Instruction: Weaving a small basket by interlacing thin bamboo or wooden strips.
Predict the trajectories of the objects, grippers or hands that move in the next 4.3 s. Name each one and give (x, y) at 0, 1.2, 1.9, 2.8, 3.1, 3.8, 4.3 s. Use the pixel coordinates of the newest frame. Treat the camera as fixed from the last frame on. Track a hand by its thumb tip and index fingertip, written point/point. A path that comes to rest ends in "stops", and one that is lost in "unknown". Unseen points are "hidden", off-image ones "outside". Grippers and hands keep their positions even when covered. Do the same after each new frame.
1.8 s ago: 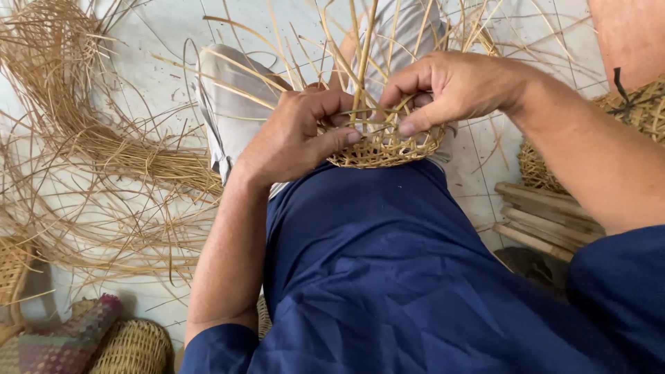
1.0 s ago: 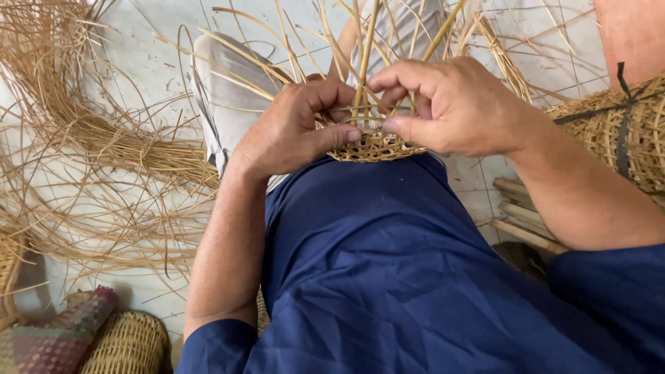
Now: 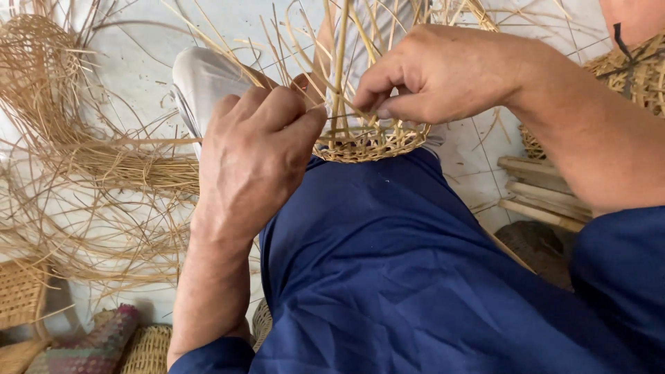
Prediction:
left hand: (313, 120)/(311, 121) (324, 111)/(307, 126) (310, 107)/(322, 98) (344, 137)/(339, 116) (347, 137)/(346, 134) (345, 125)/(338, 141) (341, 111)/(338, 138)
right hand: (384, 113)/(358, 112) (359, 131)/(369, 128) (358, 120)/(371, 118) (365, 129)/(373, 127) (370, 123)/(378, 125) stops

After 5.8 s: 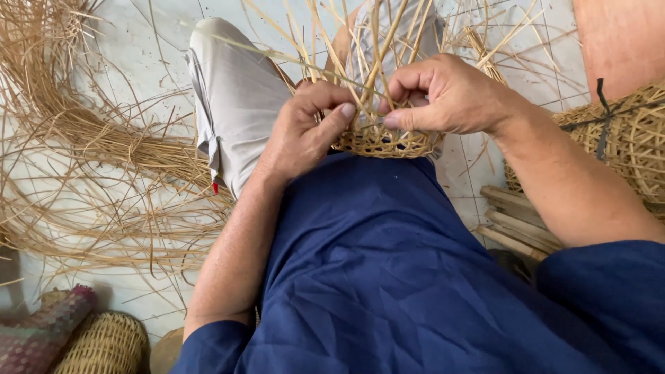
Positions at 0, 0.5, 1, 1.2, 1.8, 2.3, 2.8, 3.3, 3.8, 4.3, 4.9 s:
left hand: (351, 106)/(358, 111) (357, 114)/(348, 110) (348, 115)/(348, 107) (357, 109)/(351, 89) (362, 99)/(357, 92) (361, 99)/(367, 87) (382, 103)/(360, 104) (357, 97)/(367, 86) (366, 100)/(364, 85) (330, 96)/(326, 100) (294, 77)/(228, 19)
right hand: (384, 125)/(397, 118) (380, 121)/(387, 116) (373, 112)/(394, 114) (369, 113)/(370, 113) (375, 111)/(374, 110) (372, 110)/(372, 108) (364, 113)/(382, 115) (370, 107)/(387, 112) (371, 114)/(383, 120) (364, 109)/(375, 118) (359, 119)/(377, 126)

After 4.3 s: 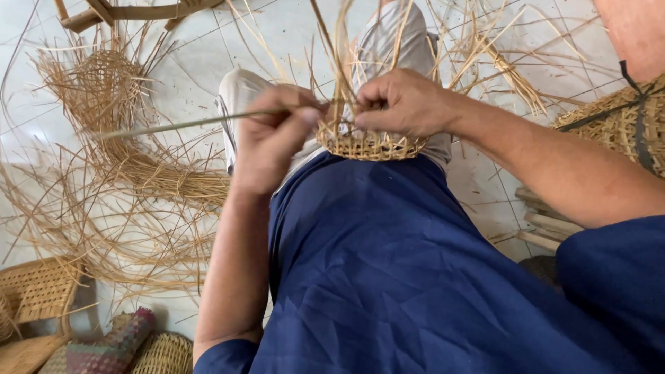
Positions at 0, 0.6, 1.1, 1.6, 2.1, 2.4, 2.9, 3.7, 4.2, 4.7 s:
small unfinished woven bamboo basket: (372, 132) (369, 137) (377, 135) (384, 135) (389, 137) (388, 136) (387, 135) (384, 138) (380, 130) (373, 135)
left hand: (315, 114)/(310, 117) (283, 102)/(224, 67) (358, 140)/(347, 122) (359, 132)/(348, 123) (361, 128)/(354, 131) (361, 127)/(355, 128) (367, 126)/(345, 111) (360, 110)/(353, 108) (204, 17)/(214, 49) (47, 210)/(61, 216)
right hand: (357, 122)/(368, 128) (352, 131)/(369, 136) (371, 133)/(364, 132) (378, 114)/(366, 130) (376, 121)/(371, 118) (383, 118)/(369, 118) (379, 118)/(381, 127) (368, 134)/(376, 138) (372, 125)/(375, 125) (374, 130)/(374, 131)

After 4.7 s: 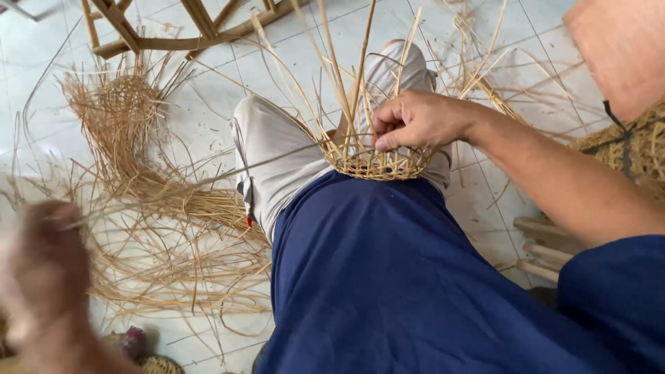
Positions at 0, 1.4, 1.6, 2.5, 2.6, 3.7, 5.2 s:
left hand: (68, 210)/(79, 217) (239, 174)/(248, 187) (346, 163)/(337, 133) (352, 148)/(337, 112) (353, 146)/(343, 133) (362, 148)/(351, 144) (344, 145)/(347, 141)
right hand: (377, 148)/(377, 149) (376, 143)/(383, 145) (371, 148)/(379, 152) (371, 145)/(378, 145) (371, 145)/(378, 145) (373, 146)/(383, 143) (355, 146)/(376, 146)

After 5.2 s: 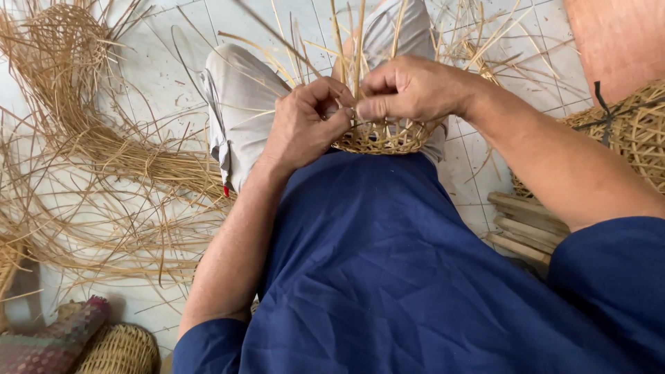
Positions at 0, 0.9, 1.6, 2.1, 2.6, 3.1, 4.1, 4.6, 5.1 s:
left hand: (345, 112)/(349, 107) (344, 114)/(358, 107) (363, 118)/(359, 119) (357, 110)/(357, 113) (361, 119)/(355, 119) (361, 113)/(354, 105) (347, 105)/(343, 94) (291, 62)/(301, 83) (341, 104)/(343, 82)
right hand: (358, 113)/(380, 115) (362, 101)/(369, 108) (376, 118)/(378, 122) (403, 53)/(405, 41) (383, 96)/(371, 108) (389, 94)/(363, 105) (375, 110)/(374, 116) (366, 115)/(366, 120) (365, 125)/(369, 129)

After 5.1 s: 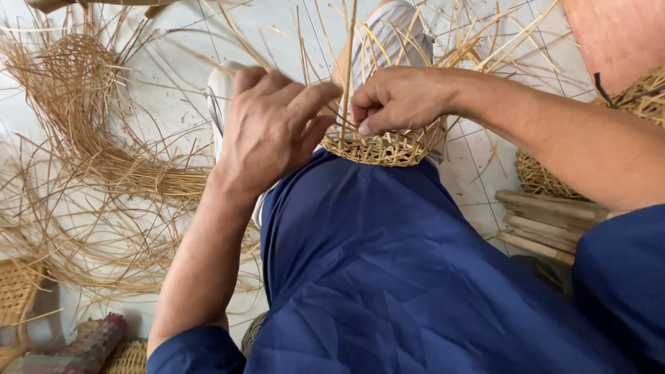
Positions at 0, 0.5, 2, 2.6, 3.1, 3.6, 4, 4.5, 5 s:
small unfinished woven bamboo basket: (382, 136) (382, 134) (375, 129) stops
left hand: (334, 114)/(334, 93) (333, 91)/(336, 93) (352, 116)/(340, 121) (351, 107)/(349, 109) (323, 93)/(327, 90) (317, 113)/(321, 98) (348, 98)/(332, 104) (322, 130)/(310, 111) outside
right hand: (360, 132)/(364, 136) (367, 130)/(361, 135) (382, 127)/(372, 118) (377, 112)/(363, 116) (365, 121)/(379, 125) (381, 118)/(382, 122) (375, 118)/(386, 120) (368, 131)/(381, 136) (371, 125)/(377, 130)

